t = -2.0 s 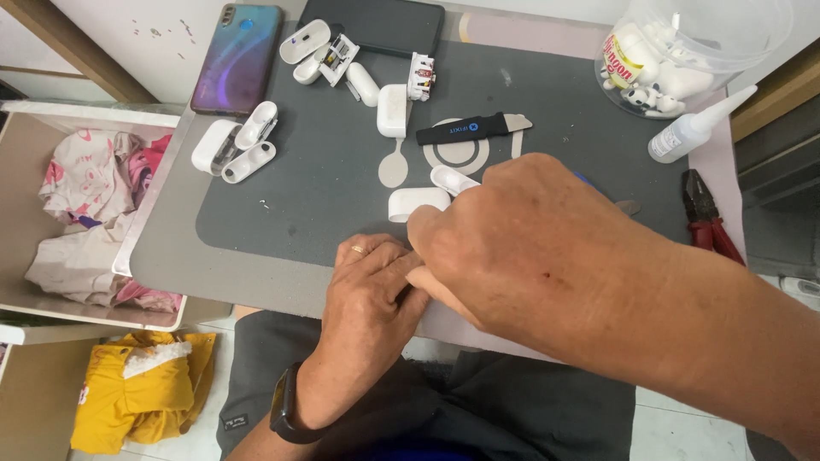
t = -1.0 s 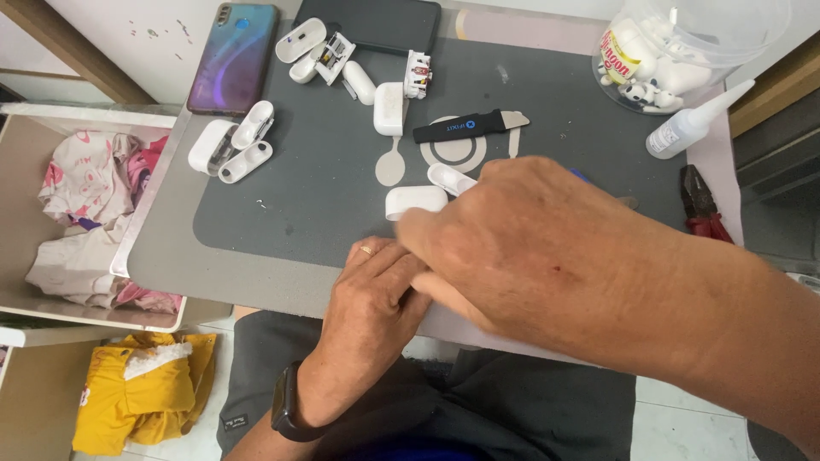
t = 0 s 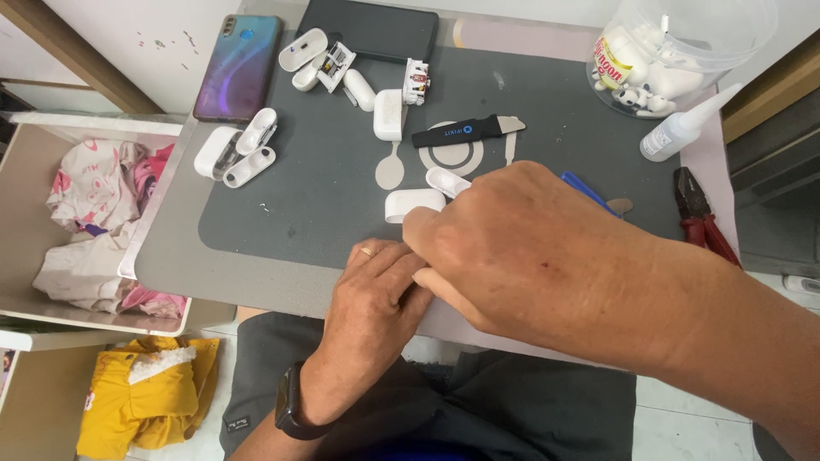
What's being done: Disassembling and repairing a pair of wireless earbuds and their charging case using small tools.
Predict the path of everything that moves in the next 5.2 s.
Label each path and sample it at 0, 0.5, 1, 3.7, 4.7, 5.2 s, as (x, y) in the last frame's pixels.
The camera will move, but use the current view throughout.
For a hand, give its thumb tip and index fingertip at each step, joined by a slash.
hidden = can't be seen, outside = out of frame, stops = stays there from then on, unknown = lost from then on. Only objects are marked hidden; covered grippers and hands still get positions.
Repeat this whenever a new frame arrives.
charging case inner assembly with circuit board and copper coil: hidden (411, 252) (406, 229) (450, 244) (441, 248) (437, 239)
white charging case outer shell: (414, 205) (414, 205) (414, 205) (414, 205) (370, 191) (383, 159)
black precision screwdriver: hidden (519, 167) (439, 195) hidden (562, 230) (562, 230)
left hand: (432, 271)/(436, 255) (406, 270)/(404, 236) (393, 242)/(393, 211) (431, 255)/(424, 215) (365, 221)/(383, 184) (425, 178)/(455, 166)
right hand: (441, 255)/(480, 262) (550, 221)/(540, 206) (443, 234)/(434, 205) unknown

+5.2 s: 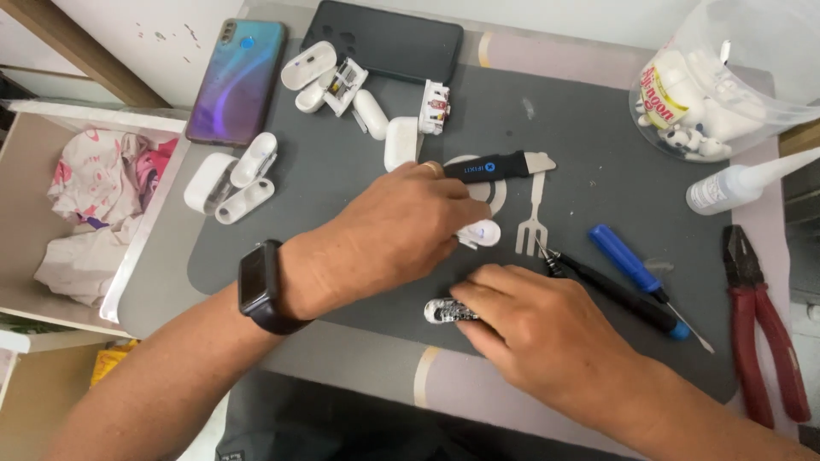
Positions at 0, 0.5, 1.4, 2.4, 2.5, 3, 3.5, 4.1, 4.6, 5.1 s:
charging case inner assembly with circuit board and copper coil: (455, 311) (526, 245) (553, 214) (550, 218) (551, 218) (551, 216) (545, 219) (541, 223) (549, 221) (544, 225)
white charging case lid: (478, 232) (473, 186) (513, 264) (474, 212) (484, 200) (531, 211) (516, 206) (512, 208) (517, 203) (511, 209)
white charging case outer shell: (392, 238) (406, 204) stops
left hand: (444, 232)/(478, 220) (475, 214)/(492, 176) (475, 294)/(505, 261) (466, 235)/(481, 204) (487, 233)/(493, 204) (536, 242)/(540, 209) (530, 234)/(528, 208) (530, 233)/(520, 218) (531, 227)/(526, 212) (527, 233)/(517, 221)
right hand: (467, 322)/(456, 296) (533, 256)/(518, 241) (549, 226)/(540, 214) (549, 231)/(538, 213) (549, 231)/(537, 214) (545, 233)/(533, 215) (538, 241)/(532, 229) (531, 246)/(532, 238) stops

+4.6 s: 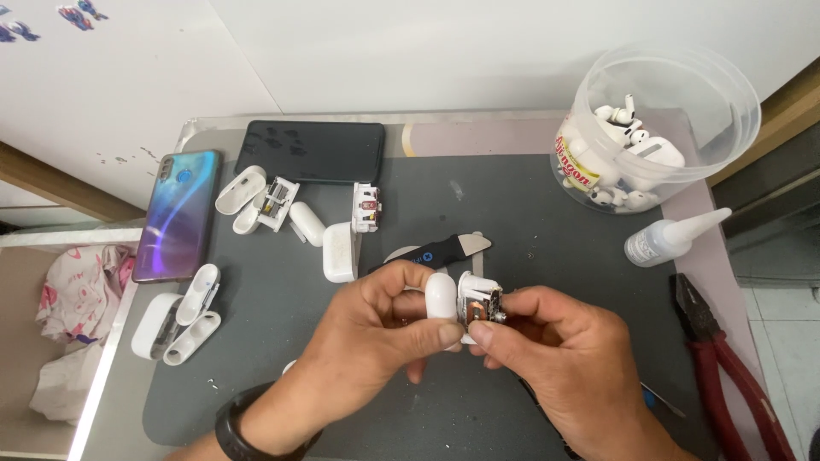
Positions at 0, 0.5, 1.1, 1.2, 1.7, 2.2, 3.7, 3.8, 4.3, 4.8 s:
charging case inner assembly with circuit board and copper coil: (480, 307) (476, 313) (474, 319) (476, 316) (480, 322) (480, 320) (475, 325) (475, 326) (469, 326) (467, 327)
white charging case lid: (441, 301) (437, 306) (433, 315) (436, 313) (437, 320) stops
left hand: (457, 326)/(453, 306) (456, 331)/(446, 317) (460, 341)/(441, 335) (460, 340)/(444, 336) (460, 351)/(448, 340) (463, 344)/(449, 330) (447, 345)/(454, 279) (450, 346)/(456, 279) (453, 339)/(458, 282) (450, 333)/(459, 282)
right hand: (475, 332)/(479, 317) (474, 334)/(475, 320) (476, 339)/(472, 329) (477, 337)/(475, 328) (482, 342)/(481, 334) (479, 342)/(488, 342) (479, 338)/(463, 322) (478, 339)/(466, 326) (468, 346)/(472, 345) (472, 345)/(470, 337)

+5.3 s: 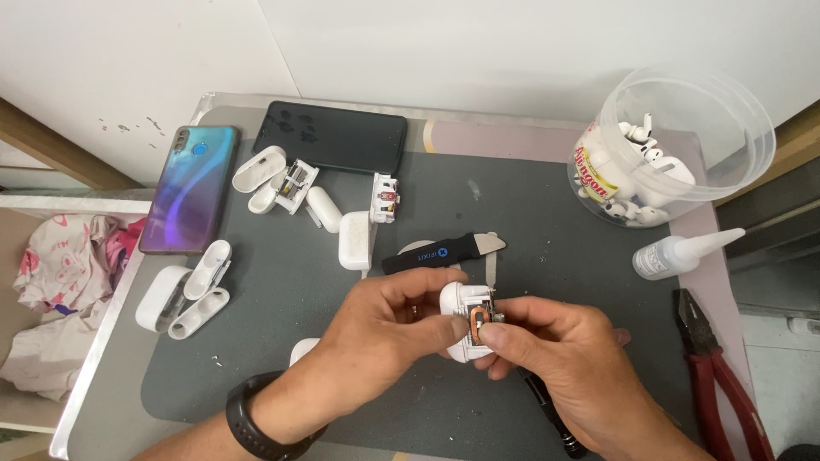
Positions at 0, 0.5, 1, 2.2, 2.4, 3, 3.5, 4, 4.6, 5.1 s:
charging case inner assembly with circuit board and copper coil: (478, 321) (359, 289) (238, 359) (279, 363) (280, 362) (281, 366) (288, 370) (292, 373) (310, 385) (316, 384)
white charging case lid: (451, 311) (319, 287) (206, 364) (252, 363) (251, 360) (251, 364) (259, 366) (264, 369) (285, 376) (290, 376)
white charging case outer shell: (305, 351) (305, 351) (305, 351) (321, 381) (319, 382) (332, 380) (354, 359) (349, 374) (333, 386) (327, 383)
left hand: (463, 323)/(475, 284) (305, 307)/(340, 247) (224, 361)/(235, 308) (246, 373)/(249, 324) (250, 375)/(250, 324) (254, 381)/(250, 330) (258, 382)/(257, 327) (271, 383)/(270, 329) (288, 396)/(285, 339) (288, 400)/(286, 347)
right hand: (488, 329)/(469, 315) (584, 412)/(563, 376) unknown

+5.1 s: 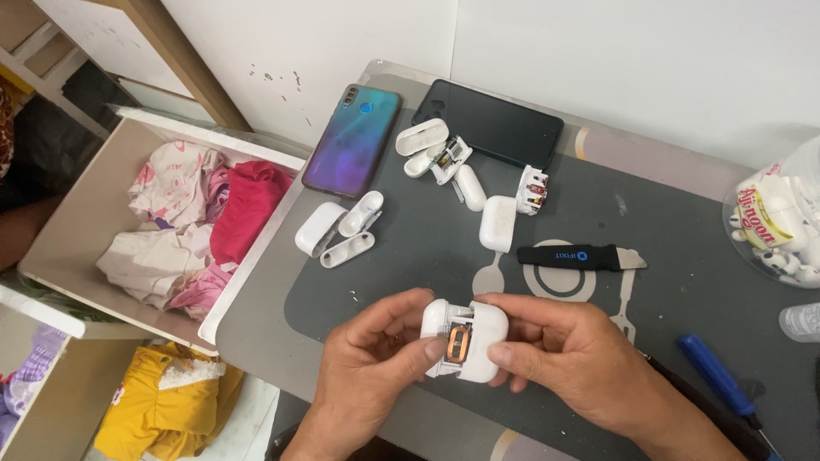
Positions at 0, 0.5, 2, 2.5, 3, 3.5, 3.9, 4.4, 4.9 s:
white charging case lid: (433, 328) (434, 332) (458, 349) (467, 331) (493, 321) (494, 329) (495, 327) (476, 352) (479, 352)
white charging case outer shell: (486, 342) (484, 343) (479, 335) (474, 357) (496, 347) (498, 353) (499, 352) (488, 333) (501, 333)
left hand: (440, 347)/(436, 300) (438, 345)/(437, 298) (477, 377)/(471, 301) (465, 382)/(479, 328) (492, 365)/(478, 303) (494, 360)/(488, 312) (496, 364)/(486, 312) (470, 355)/(476, 305) (468, 356)/(474, 304)
right hand: (497, 348)/(476, 295) (497, 345)/(471, 289) (497, 373)/(477, 285) (492, 348)/(485, 310) (517, 331)/(515, 305) (525, 340)/(510, 315) (521, 340)/(503, 312) (485, 372)/(467, 338) (494, 362)/(474, 343)

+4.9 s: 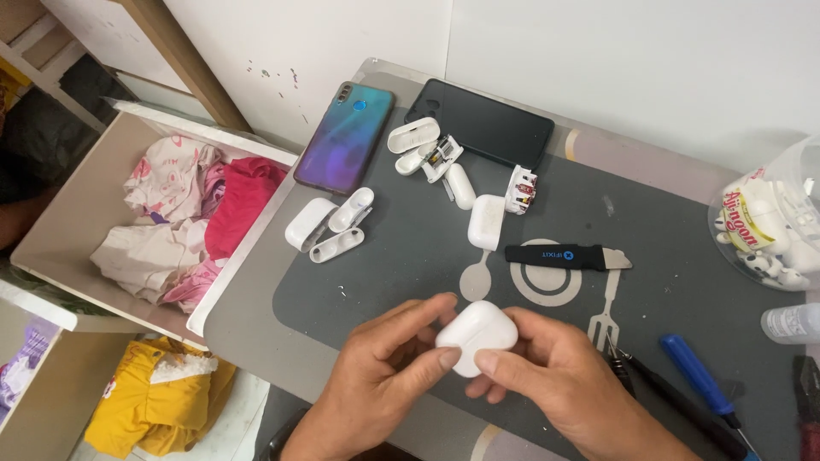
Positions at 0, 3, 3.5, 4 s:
white charging case lid: (463, 351) hidden (427, 351) (452, 334)
white charging case outer shell: (484, 332) (486, 364) (438, 366) (468, 359)
right hand: (477, 361)/(459, 341) (503, 380)/(474, 376) (473, 377)/(473, 365) (473, 376)/(511, 383)

